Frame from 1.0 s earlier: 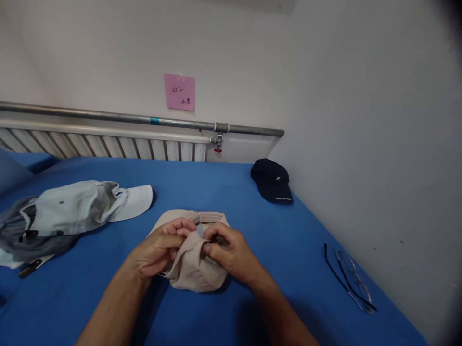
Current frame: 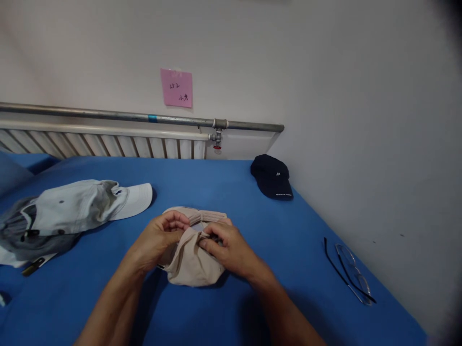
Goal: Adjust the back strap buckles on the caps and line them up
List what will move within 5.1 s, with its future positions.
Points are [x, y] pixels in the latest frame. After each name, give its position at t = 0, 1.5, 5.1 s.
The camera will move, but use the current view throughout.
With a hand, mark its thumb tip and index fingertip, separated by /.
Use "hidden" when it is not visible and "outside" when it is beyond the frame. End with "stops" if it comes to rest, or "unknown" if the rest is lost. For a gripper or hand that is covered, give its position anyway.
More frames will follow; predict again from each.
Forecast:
beige baseball cap: [192, 252] [188, 273] hidden
left hand: [194, 232]/[187, 223] [181, 260]/[179, 262] unknown
right hand: [200, 241]/[204, 246] [225, 220]/[224, 229] unknown

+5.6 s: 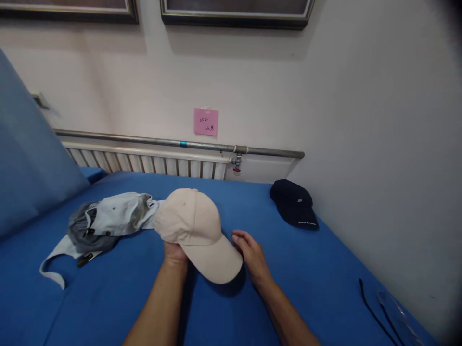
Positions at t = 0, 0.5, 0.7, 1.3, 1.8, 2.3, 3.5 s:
beige baseball cap: hidden [183, 221] [187, 219] [195, 212] [215, 224] [219, 225] [207, 233]
right hand: [234, 236]/[232, 232] [224, 258]/[215, 230] [233, 253]/[220, 229] [235, 246]/[225, 229] [234, 236]/[230, 241] [236, 235]/[232, 241] [229, 243]/[224, 240]

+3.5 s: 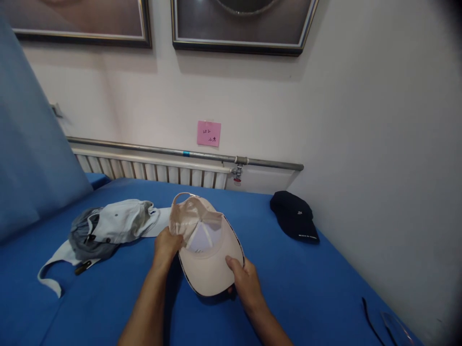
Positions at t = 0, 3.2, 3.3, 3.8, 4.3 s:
beige baseball cap: [206, 244] [199, 255] [200, 255] [217, 245] [216, 234]
left hand: [179, 238]/[180, 235] [172, 216]/[186, 203] [175, 220]/[187, 205] [193, 222]/[204, 215] [201, 229]/[200, 219]
right hand: [227, 255]/[223, 252] [223, 254]/[217, 258] [223, 254]/[217, 257] [239, 244]/[234, 242] [242, 245]/[238, 244]

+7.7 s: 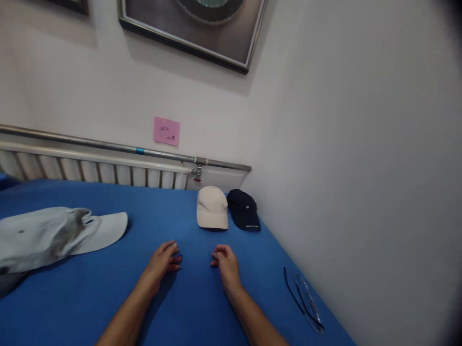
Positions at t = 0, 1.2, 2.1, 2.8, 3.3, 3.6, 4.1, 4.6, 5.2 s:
white cap with brass buckle: [56, 235] [56, 235] [148, 222] [164, 235] [180, 247] [161, 249] [157, 243] [146, 243] [145, 241]
left hand: [179, 244]/[179, 241] [82, 236]/[90, 234] [167, 241]/[160, 234] unknown
right hand: [217, 251]/[218, 248] [159, 262]/[158, 261] [177, 241]/[175, 243] [201, 229]/[192, 232] [220, 224]/[203, 230] [182, 254]/[178, 252] [180, 263]/[175, 262] [180, 250]/[179, 255] [173, 250]/[174, 257]

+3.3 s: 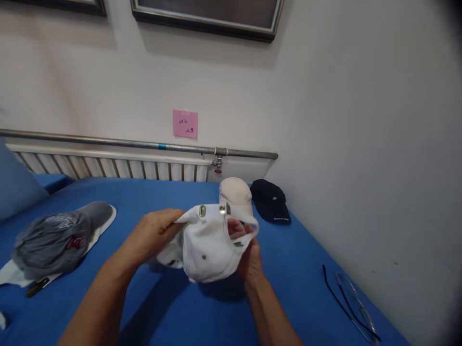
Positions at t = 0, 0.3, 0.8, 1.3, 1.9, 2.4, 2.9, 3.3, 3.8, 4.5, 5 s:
white cap with brass buckle: [206, 243] [185, 243] [182, 238] [171, 238] [170, 236] [171, 238] [169, 240] [173, 243] [172, 244] [171, 247] [168, 240]
left hand: [184, 226]/[186, 228] [165, 233]/[176, 235] [183, 246]/[196, 238] [200, 251]/[199, 249] [200, 250]/[200, 248] [187, 245]/[190, 238] [190, 253]/[191, 240] [181, 249]/[183, 245] [181, 261]/[189, 258] [176, 248]/[178, 238] [195, 248]/[194, 237]
right hand: [245, 218]/[227, 224] [207, 248]/[203, 246] [205, 257]/[201, 256] [204, 243]/[204, 249] [198, 244]/[199, 250] [209, 236]/[210, 242] [191, 253]/[192, 253] [202, 242]/[201, 246] [197, 246]/[193, 250] [193, 251]/[189, 250] [198, 245]/[197, 247]

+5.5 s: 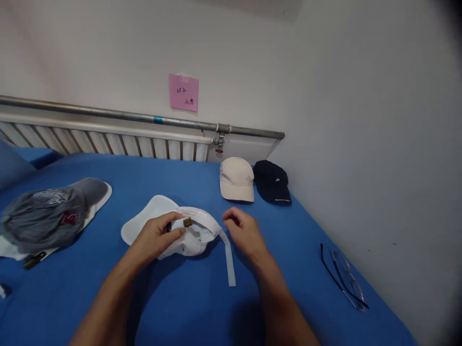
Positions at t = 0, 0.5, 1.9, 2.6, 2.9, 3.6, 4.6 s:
white cap with brass buckle: [175, 229] [169, 236] [169, 236] stops
left hand: [186, 228]/[188, 222] [175, 230]/[177, 223] [173, 232]/[175, 228] [175, 235]/[176, 234] [174, 238]/[177, 235] stops
right hand: [227, 221]/[222, 221] [223, 261]/[205, 266] [199, 228]/[196, 232] [193, 236]/[191, 239] [191, 240]/[191, 243] [191, 241]/[190, 242] [189, 245]/[190, 248]

